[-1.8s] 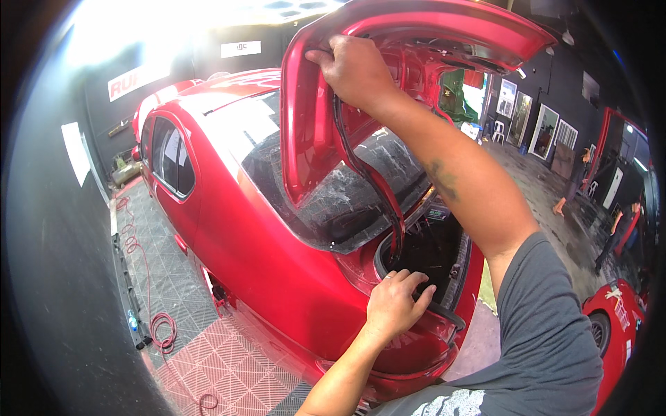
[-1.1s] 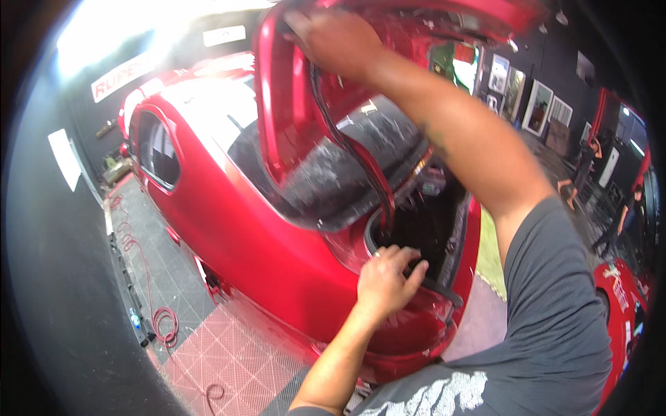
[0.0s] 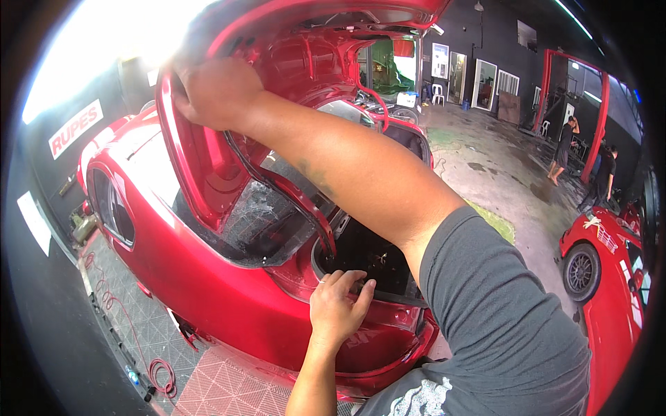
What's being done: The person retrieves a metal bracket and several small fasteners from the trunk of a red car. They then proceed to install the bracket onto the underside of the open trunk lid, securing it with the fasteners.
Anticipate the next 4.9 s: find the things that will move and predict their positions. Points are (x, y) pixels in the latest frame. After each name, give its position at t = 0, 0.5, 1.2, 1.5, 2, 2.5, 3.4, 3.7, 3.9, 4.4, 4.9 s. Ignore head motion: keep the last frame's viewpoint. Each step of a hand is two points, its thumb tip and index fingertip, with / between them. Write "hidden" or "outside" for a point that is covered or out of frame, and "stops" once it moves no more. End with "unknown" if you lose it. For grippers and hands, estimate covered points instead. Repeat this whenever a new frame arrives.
small black rubber bump stop: hidden hidden hidden hidden hidden hidden hidden (224, 80) (276, 153) (397, 288) (481, 172)
left hand: (371, 284)/(362, 276) (371, 286)/(361, 277) (371, 286)/(361, 277) (374, 286)/(365, 277) (372, 287)/(363, 277) (374, 286)/(365, 277) (372, 285)/(364, 277) (377, 284)/(368, 276) (365, 282)/(359, 269) (417, 300)/(376, 247) (458, 125)/(391, 90)
right hand: (179, 88)/(187, 75) (182, 75)/(183, 90) (178, 85)/(190, 84) (183, 75)/(189, 78) (183, 88)/(190, 85) (189, 90)/(195, 95) (188, 76)/(183, 100) (211, 84)/(220, 80) (254, 164)/(265, 159) (398, 308)/(397, 286) (485, 179)/(483, 163)

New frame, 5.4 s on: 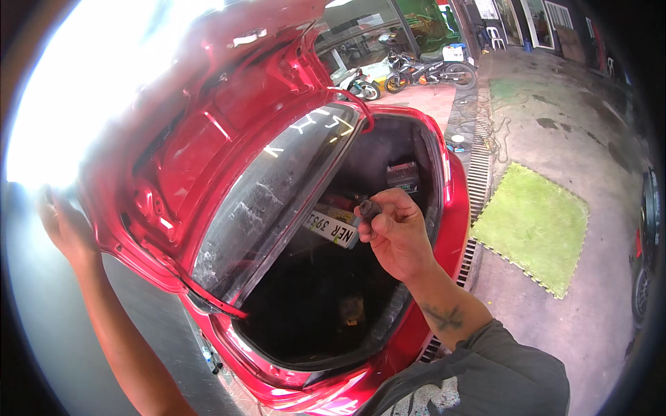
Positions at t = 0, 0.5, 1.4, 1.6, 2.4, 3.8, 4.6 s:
red trunk lid: (203, 114) (190, 131) (193, 133) (192, 126) (230, 114) (236, 121) (250, 122)
small black rubber bump stop: (367, 210) (397, 195) (222, 122) (156, 105) (155, 95) (159, 92) (163, 90)
left hand: (49, 182)/(49, 173) (83, 146)/(86, 151) (90, 152)/(95, 164) (91, 144)/(97, 154) (87, 137)/(82, 134) (79, 144)/(76, 128) (84, 142)/(77, 136)
right hand: (377, 220)/(377, 195) (399, 204)/(399, 188) (227, 133)/(221, 108) (162, 113)/(159, 95) (163, 98)/(148, 90) (149, 92)/(162, 87) (168, 102)/(162, 83)

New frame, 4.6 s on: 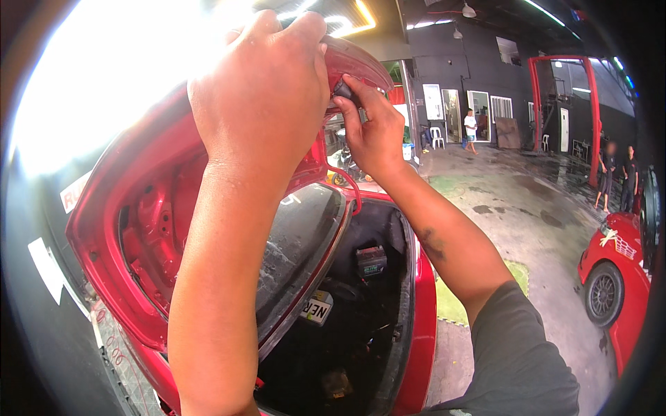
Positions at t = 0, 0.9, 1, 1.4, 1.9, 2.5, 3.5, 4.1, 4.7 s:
red trunk lid: (291, 172) (276, 162) (273, 168) (268, 173) (262, 171) (274, 163) (271, 171) stops
small black rubber bump stop: (342, 89) (327, 84) (325, 83) (318, 81) (314, 81) (320, 81) (325, 79) (318, 74) (319, 78)
left hand: (314, 48)/(306, 33) (291, 41)/(293, 23) (283, 40)/(286, 17) (276, 40)/(274, 21) (276, 41)/(270, 36) (279, 43)/(274, 33) (285, 43)/(277, 36) (271, 39)/(269, 39) (271, 35)/(271, 24)
right hand: (337, 102)/(348, 83) (316, 78)/(330, 93) (318, 72)/(330, 98) (319, 67)/(326, 101) (312, 74)/(331, 95) (321, 90)/(330, 80) (329, 87)/(346, 80) (326, 83)/(331, 76) (321, 69)/(312, 98)

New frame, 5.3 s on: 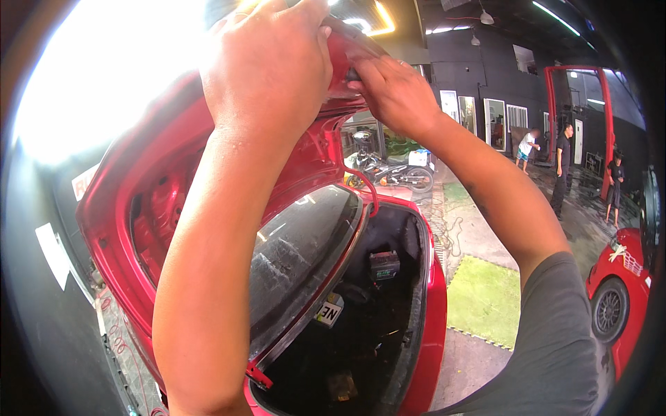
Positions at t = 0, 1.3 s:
right hand: (353, 82)/(364, 71) (347, 69)/(356, 79)

